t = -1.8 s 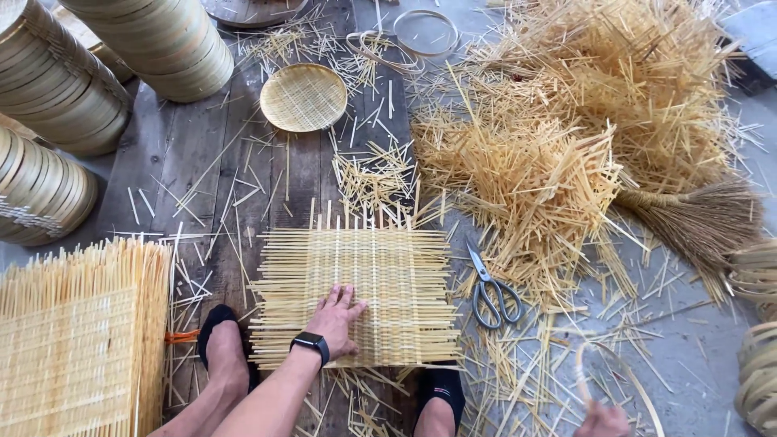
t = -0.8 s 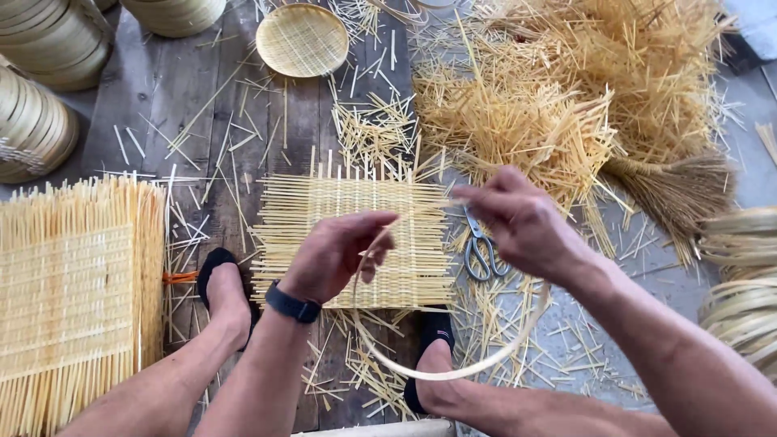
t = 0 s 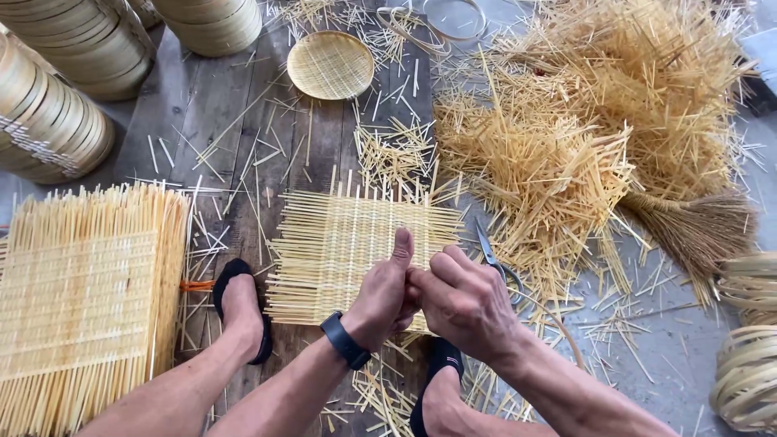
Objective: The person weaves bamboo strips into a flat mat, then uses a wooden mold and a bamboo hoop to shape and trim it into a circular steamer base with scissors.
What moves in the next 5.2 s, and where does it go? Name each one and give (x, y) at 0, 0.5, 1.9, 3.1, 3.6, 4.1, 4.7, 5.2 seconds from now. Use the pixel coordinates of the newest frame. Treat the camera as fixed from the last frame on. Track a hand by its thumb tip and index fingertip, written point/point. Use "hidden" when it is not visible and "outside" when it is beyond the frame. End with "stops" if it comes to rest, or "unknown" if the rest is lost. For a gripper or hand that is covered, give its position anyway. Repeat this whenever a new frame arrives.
bamboo hoop: (492, 358) (423, 254) (364, 264) (378, 277) (377, 269) stops
left hand: (397, 232)/(400, 290) (320, 202)/(340, 217) (313, 266)/(306, 259) (323, 271)/(316, 270) (354, 221)/(351, 213) (369, 218)/(369, 217) stops
right hand: (420, 286)/(415, 274) (510, 204)/(474, 219) (413, 260)/(416, 245) (430, 266)/(435, 265) (365, 298)/(376, 255) (344, 321)/(348, 281) (345, 330)/(347, 288) (355, 298)/(351, 278)

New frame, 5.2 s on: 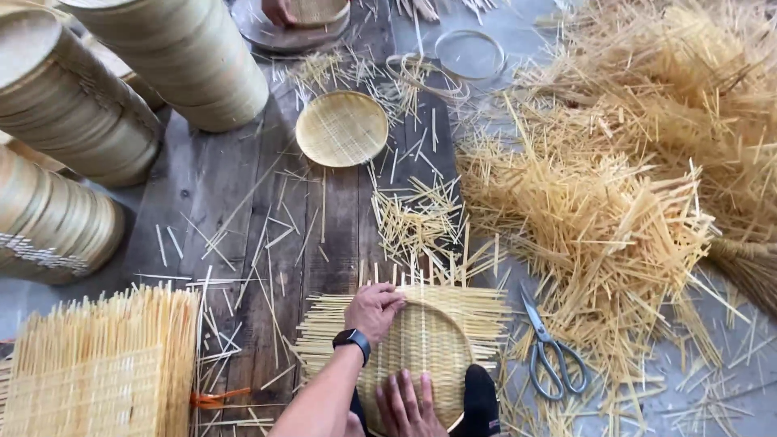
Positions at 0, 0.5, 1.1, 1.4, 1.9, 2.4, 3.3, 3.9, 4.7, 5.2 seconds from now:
woven bamboo mat: (407, 352) (403, 354) (398, 373) (395, 376) (389, 375) (386, 362) (418, 321) (375, 380) (384, 364) (385, 378)
bamboo hoop: (413, 367) (410, 363) (400, 371) (399, 372) (394, 373) (389, 358) (433, 335) (383, 387) (390, 362) (391, 377)
round wooden mold: hidden hidden hidden hidden hidden hidden (415, 352) (385, 387) (390, 362) (391, 376)
metal scissors: (549, 347) (549, 347) (549, 347) (549, 347) (549, 347) (549, 347) (549, 347) (517, 373) (490, 408) (464, 374)
left hand: (405, 305)/(402, 300) (407, 299)/(401, 300) (397, 300)/(393, 312) (399, 296)/(386, 314) (395, 298)/(382, 316) (356, 305)/(349, 315) (425, 360)/(396, 343) outside/(408, 368) (419, 395)/(395, 335) (407, 407)/(398, 349)
right hand: (389, 407)/(383, 384) (373, 420)/(376, 390) (411, 309)/(411, 308) (422, 309)/(437, 307) (420, 306)/(429, 312) (382, 291)/(397, 298) (625, 392)/(634, 396) (510, 411)/(533, 391) (484, 432)/(510, 422) (467, 383)/(493, 374)

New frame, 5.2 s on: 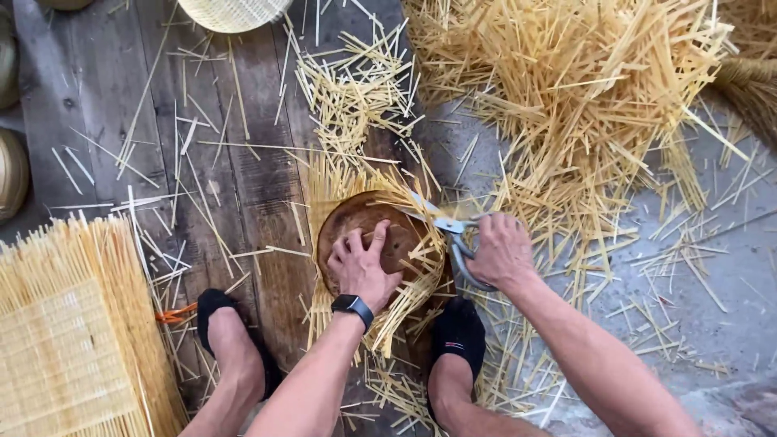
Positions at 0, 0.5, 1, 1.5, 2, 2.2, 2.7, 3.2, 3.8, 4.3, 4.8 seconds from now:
woven bamboo mat: (376, 246) (379, 251) (376, 251) (377, 249) (376, 251) (377, 256) (376, 256) (378, 256) (381, 264) (376, 262) hidden
bamboo hoop: (379, 250) (384, 251) (383, 255) (383, 254) (383, 255) (385, 260) (383, 259) (382, 259) (382, 267) (376, 264) (376, 256)
round wooden mold: (379, 249) (384, 250) (383, 255) (383, 254) (383, 255) (385, 260) (383, 259) (382, 259) (382, 270) (376, 264) (376, 256)
metal scissors: (459, 237) (462, 231) (480, 230) (468, 232) (466, 226) (453, 229) (456, 230) (458, 224) (446, 223) (457, 223) (444, 216)
left hand: (400, 275)/(383, 220) (387, 287)/(398, 230) (416, 270)/(390, 223) (410, 284)/(401, 238) (398, 299)/(404, 251) (392, 305)/(409, 255) (390, 280)/(378, 219) (376, 290)/(405, 235) (371, 290)/(391, 231) (410, 270)/(340, 232) (402, 270)/(358, 218)
right hand: (464, 242)/(494, 228) (477, 230)/(492, 227) (483, 249)/(512, 226) (491, 238)/(501, 234) (484, 228)/(498, 222) (467, 227)/(488, 220) (474, 233)/(480, 203) (475, 231)/(494, 224) (456, 230)/(479, 210) (462, 234)/(488, 209) (463, 228)/(479, 213)

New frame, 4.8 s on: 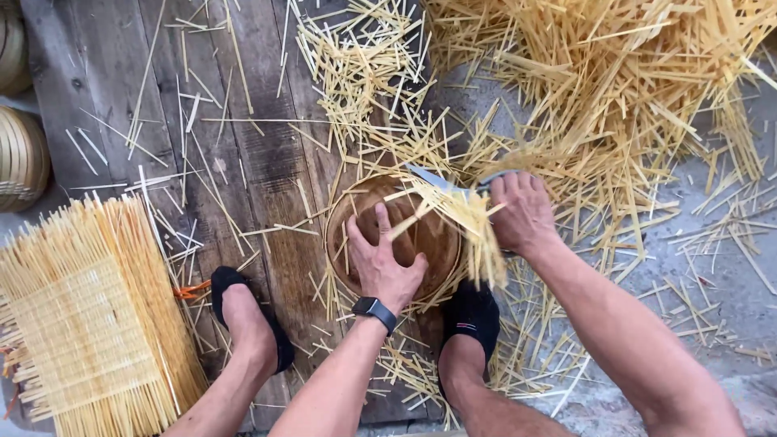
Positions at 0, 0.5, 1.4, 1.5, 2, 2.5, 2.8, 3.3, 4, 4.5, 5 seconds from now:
bamboo hoop: (393, 239) (386, 247) (381, 252) (380, 253) (390, 253) (411, 263) (394, 254) (392, 253) (400, 248) (396, 236) (399, 252)
round wooden mold: (393, 239) (392, 245) (389, 249) (388, 250) (393, 251) (392, 260) (392, 251) (400, 260) (413, 240) (418, 229) (446, 222)
metal scissors: (467, 194) (469, 201) (466, 209) (470, 211) (645, 176) (618, 173) (588, 183) (555, 208) stops
left hand: (421, 253)/(374, 199) (406, 272)/(397, 203) (372, 290)/(421, 238) (373, 290)/(422, 239) (399, 280)/(428, 238) (410, 288)/(431, 246) (361, 211)/(348, 195) (412, 185)/(400, 187) (348, 234)/(344, 232) (382, 277)/(388, 271) (377, 296)/(370, 244)
right hand: (489, 208)/(507, 191) (496, 203)/(511, 199) (488, 225)/(504, 217) (493, 222)/(508, 223) (622, 201)/(644, 221) (600, 183)/(611, 196) (569, 209)/(606, 221) (447, 234)/(455, 234) (467, 250)/(467, 254) (459, 258)/(455, 260) (418, 288)/(458, 211)

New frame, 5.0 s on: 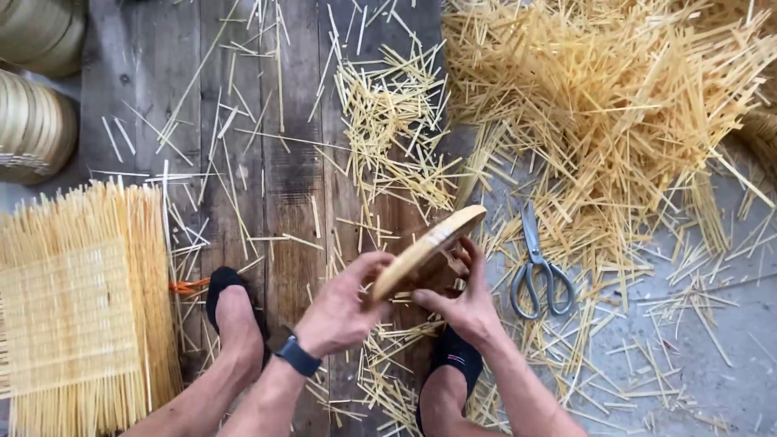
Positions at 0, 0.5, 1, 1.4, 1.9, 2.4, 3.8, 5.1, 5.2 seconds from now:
woven bamboo mat: (425, 252) (376, 266) (303, 233) outside outside outside outside hidden hidden
bamboo hoop: (427, 251) (376, 266) (303, 233) outside outside outside outside hidden hidden
round wooden mold: (437, 261) (430, 285) (553, 325) (589, 349) (587, 348) (630, 388) stops
straw hand broom: outside outside outside outside outside outside (565, 150) outside (516, 305)
left hand: (384, 301)/(384, 256) (348, 247)/(354, 234) (286, 276)/(290, 272) (397, 189)/(391, 170) (383, 219)/(364, 194) (462, 128)/(434, 96) (430, 280)/(382, 217) outside/(59, 372) outside
right hand: (420, 302)/(460, 243) (436, 315)/(452, 266) (563, 351)/(562, 319) (577, 371)/(631, 356) (607, 351)/(640, 323) outside (546, 223)/(540, 236) outside (583, 345)/(627, 323)

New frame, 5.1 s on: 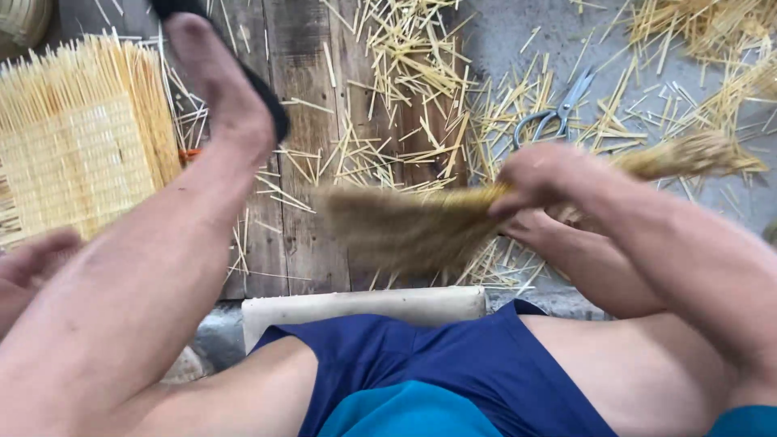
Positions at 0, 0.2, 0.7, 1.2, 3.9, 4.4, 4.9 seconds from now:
straw hand broom: (449, 218) (520, 80) (297, 209) (352, 25) (625, 58) stops
left hand: (132, 270)/outside (295, 324)/(311, 180) (202, 332)/(195, 313) (330, 257)/(275, 245) unknown
right hand: (512, 237)/(505, 204) (570, 138)/(607, 121) (331, 191)/(345, 170) (407, 75)/(412, 28) (593, 278)/(620, 260) outside outside

